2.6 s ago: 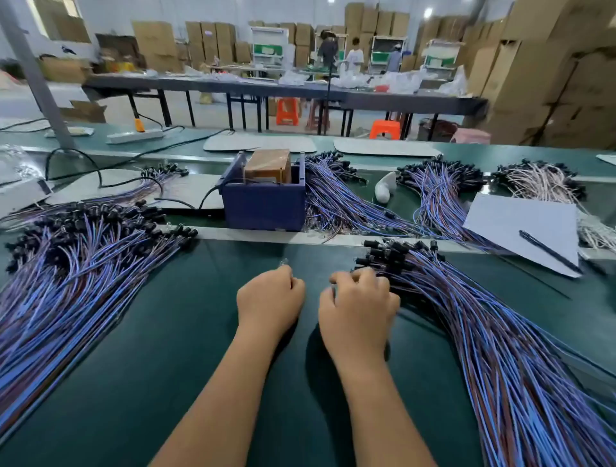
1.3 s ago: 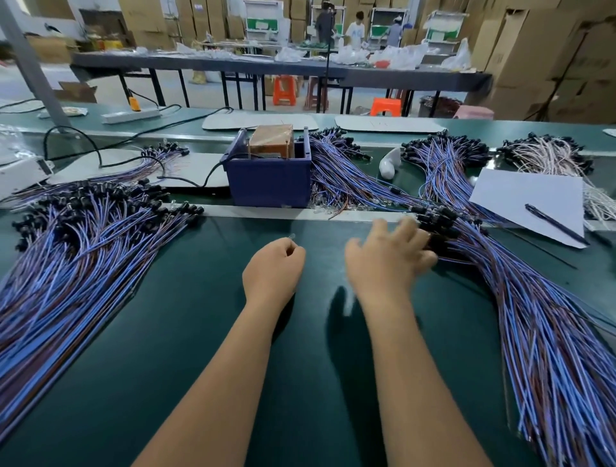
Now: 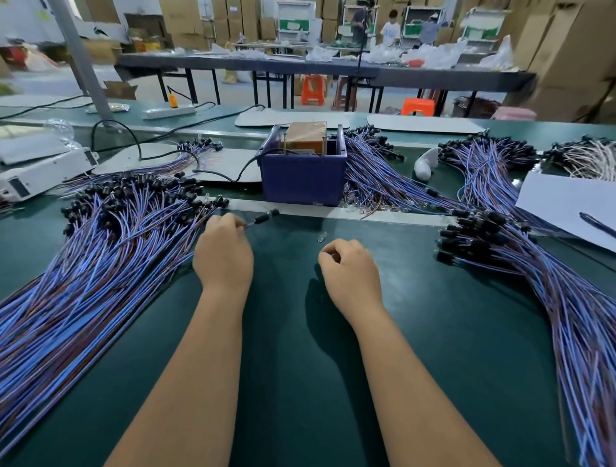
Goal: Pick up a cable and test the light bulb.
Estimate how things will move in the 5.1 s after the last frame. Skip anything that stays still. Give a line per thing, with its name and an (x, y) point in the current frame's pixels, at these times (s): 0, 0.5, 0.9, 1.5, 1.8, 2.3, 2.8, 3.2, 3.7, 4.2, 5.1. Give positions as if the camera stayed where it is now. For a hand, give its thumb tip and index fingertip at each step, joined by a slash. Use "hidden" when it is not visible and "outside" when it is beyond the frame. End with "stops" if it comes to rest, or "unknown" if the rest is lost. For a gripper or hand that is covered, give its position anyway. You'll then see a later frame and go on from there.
blue and brown bulb cable: (204, 243) (218, 223) (265, 223) (336, 221) (325, 239) (312, 241) (299, 250) (297, 259) stops
left hand: (231, 224)/(236, 222) (250, 209)/(260, 207) (279, 205)/(296, 222) (289, 226)/(311, 233) (318, 229)/(327, 232) (308, 230)/(311, 227) (279, 216)/(284, 215) (285, 222)/(298, 220) (283, 224)/(293, 214) (288, 226)/(298, 216) (296, 226)/(303, 217)
right hand: (326, 254)/(321, 261) (332, 249)/(323, 255) (346, 224)/(320, 229) (351, 234)/(342, 228) (330, 255)/(321, 245) (315, 235)/(307, 236) (350, 230)/(341, 231) (358, 223)/(351, 221) (357, 225)/(349, 215) (350, 226)/(341, 216) (341, 229)/(331, 222)

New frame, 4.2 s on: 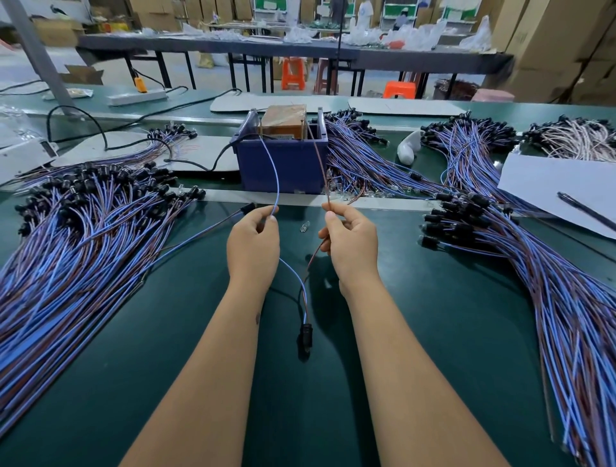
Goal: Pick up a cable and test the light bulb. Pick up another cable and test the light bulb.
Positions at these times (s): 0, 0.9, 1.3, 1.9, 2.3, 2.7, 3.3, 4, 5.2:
blue and brown bulb cable: (278, 252) (281, 254) (289, 238) (335, 233) (447, 267) (521, 268) hidden hidden hidden
blue and brown bulb cable: (162, 256) (162, 256) (162, 256) (162, 256) (162, 256) (162, 256) (162, 256) (162, 256) (319, 254)
left hand: (267, 217)/(277, 205) (275, 216)/(282, 206) (281, 208)/(283, 215) (321, 224)/(326, 230) (354, 280)/(378, 271) (359, 274)/(371, 270) (355, 261)/(369, 262) (283, 228)/(289, 226) (319, 210)/(306, 250)
right hand: (332, 214)/(322, 203) (322, 217)/(311, 210) (288, 230)/(283, 236) (367, 205)/(357, 191) (427, 226)/(417, 215) (475, 235)/(473, 216) (475, 240)/(468, 222) (309, 231)/(300, 223) (326, 212)/(304, 223)

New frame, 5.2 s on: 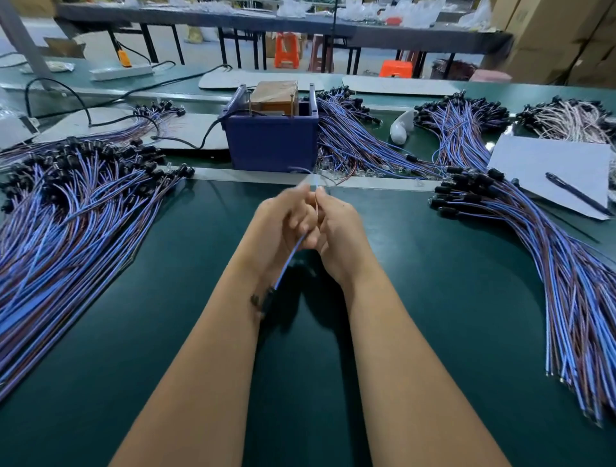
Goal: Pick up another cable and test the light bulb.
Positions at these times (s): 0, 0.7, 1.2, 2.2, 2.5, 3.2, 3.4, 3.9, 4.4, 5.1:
blue and brown bulb cable: (306, 229) (298, 222) (307, 231) (306, 231) (306, 232) (307, 230) (307, 231) (305, 230) (291, 216) (297, 184)
left hand: (307, 186)/(293, 224) (289, 202)/(302, 201) (258, 197)/(270, 196) (255, 190)/(267, 187) (254, 191)/(266, 187) (253, 189)/(265, 185) (251, 189)/(264, 184) (252, 188)/(264, 183) (281, 188)/(286, 194) (273, 184)/(275, 184)
right hand: (315, 188)/(293, 200) (291, 211)/(276, 212) (313, 197)/(298, 198) (315, 197)/(299, 196) (318, 198)/(301, 196) (317, 197)/(300, 197) (317, 197)/(301, 195) (314, 197)/(299, 196) (283, 203)/(277, 210) (335, 180)/(326, 173)

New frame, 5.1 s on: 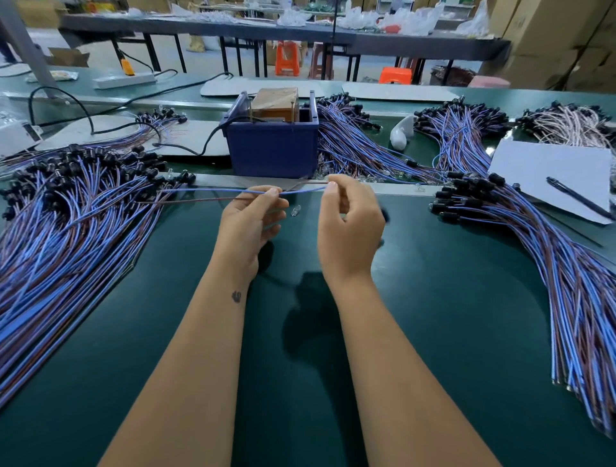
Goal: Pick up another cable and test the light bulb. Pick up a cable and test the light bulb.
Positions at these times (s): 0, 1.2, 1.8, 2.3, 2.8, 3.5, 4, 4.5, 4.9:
blue and brown bulb cable: (298, 190) (516, 254) (501, 258) stops
blue and brown bulb cable: hidden hidden hidden hidden hidden (182, 222) (258, 236) (258, 196) (233, 224)
bunch of blue and brown cables: hidden hidden hidden (67, 280) (105, 278) (125, 269) stops
left hand: (274, 190)/(276, 190) (284, 227)/(307, 213) (270, 209)/(274, 197) (172, 214)/(100, 167) (194, 209)/(176, 191) (211, 200)/(222, 191) (294, 238)/(309, 215) (279, 190)/(302, 227) (222, 200)/(230, 193)
right hand: (336, 186)/(327, 179) (472, 240)/(472, 237) (302, 222)/(298, 233) (309, 230)/(305, 238) (307, 227)/(303, 235) (308, 220)/(300, 230) (320, 197)/(309, 199) (319, 203)/(307, 196) (276, 252)/(270, 237)

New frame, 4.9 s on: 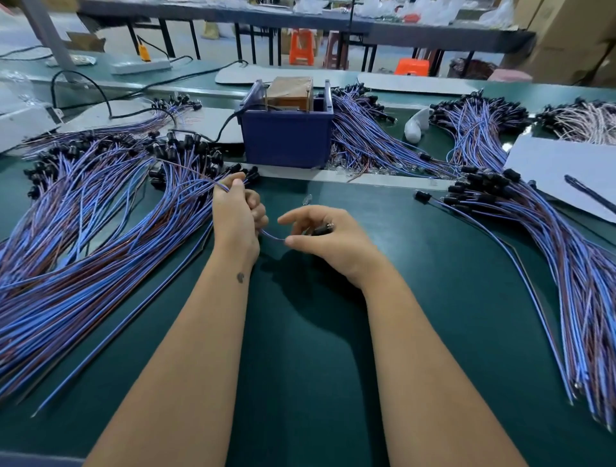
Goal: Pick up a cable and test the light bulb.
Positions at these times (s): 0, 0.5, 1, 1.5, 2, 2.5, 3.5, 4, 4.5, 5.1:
blue and brown bulb cable: (245, 210) (259, 214) (311, 219) (330, 237) (332, 234) (324, 232) (319, 230) (318, 231) (319, 234) (300, 213)
left hand: (235, 186)/(244, 179) (260, 193)/(276, 194) (316, 204)/(326, 214) (271, 193)/(283, 186) (269, 191)/(277, 182) (273, 192)/(282, 183) (274, 192)/(284, 181) (274, 192)/(284, 181) (287, 196)/(296, 195) (269, 181)/(270, 185)
right hand: (287, 239)/(281, 224) (341, 187)/(337, 180) (321, 200)/(318, 204) (334, 197)/(325, 204) (339, 200)/(324, 193) (329, 199)/(317, 190) (331, 196)/(320, 187) (331, 194)/(321, 185) (319, 197)/(308, 191) (289, 215)/(291, 221)

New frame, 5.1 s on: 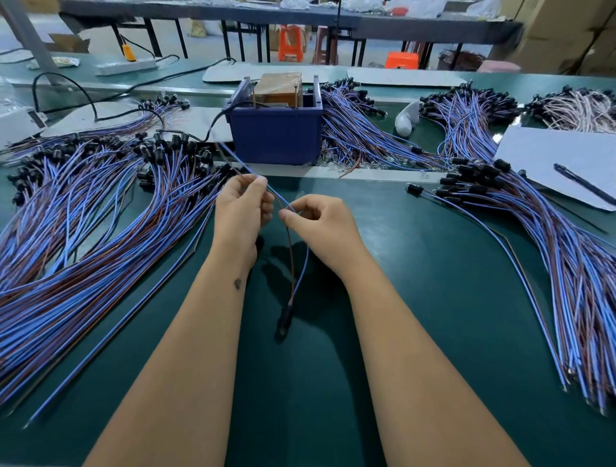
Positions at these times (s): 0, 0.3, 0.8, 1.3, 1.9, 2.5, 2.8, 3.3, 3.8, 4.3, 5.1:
blue and brown bulb cable: (291, 210) (266, 170) (318, 225) (462, 263) (507, 260) stops
blue and brown bulb cable: hidden hidden hidden hidden hidden (214, 219) (220, 191) (306, 211) (290, 205) (303, 213) (310, 213)
left hand: (260, 180)/(261, 183) (230, 172)/(230, 170) (297, 217)/(300, 217) (327, 246)/(368, 241) (264, 202)/(273, 189) (234, 202)/(240, 194) (252, 180)/(261, 169) (298, 179)/(303, 222) (280, 182)/(290, 181) (275, 187)/(287, 193) (274, 185)/(291, 187)
right hand: (281, 213)/(283, 219) (279, 233)/(282, 233) (363, 189)/(352, 178) (426, 216)/(406, 206) (318, 208)/(314, 205) (321, 208)/(310, 210) (317, 204)/(302, 206) (307, 193)/(296, 191) (289, 216)/(289, 203) (304, 197)/(302, 201) (313, 188)/(310, 190)

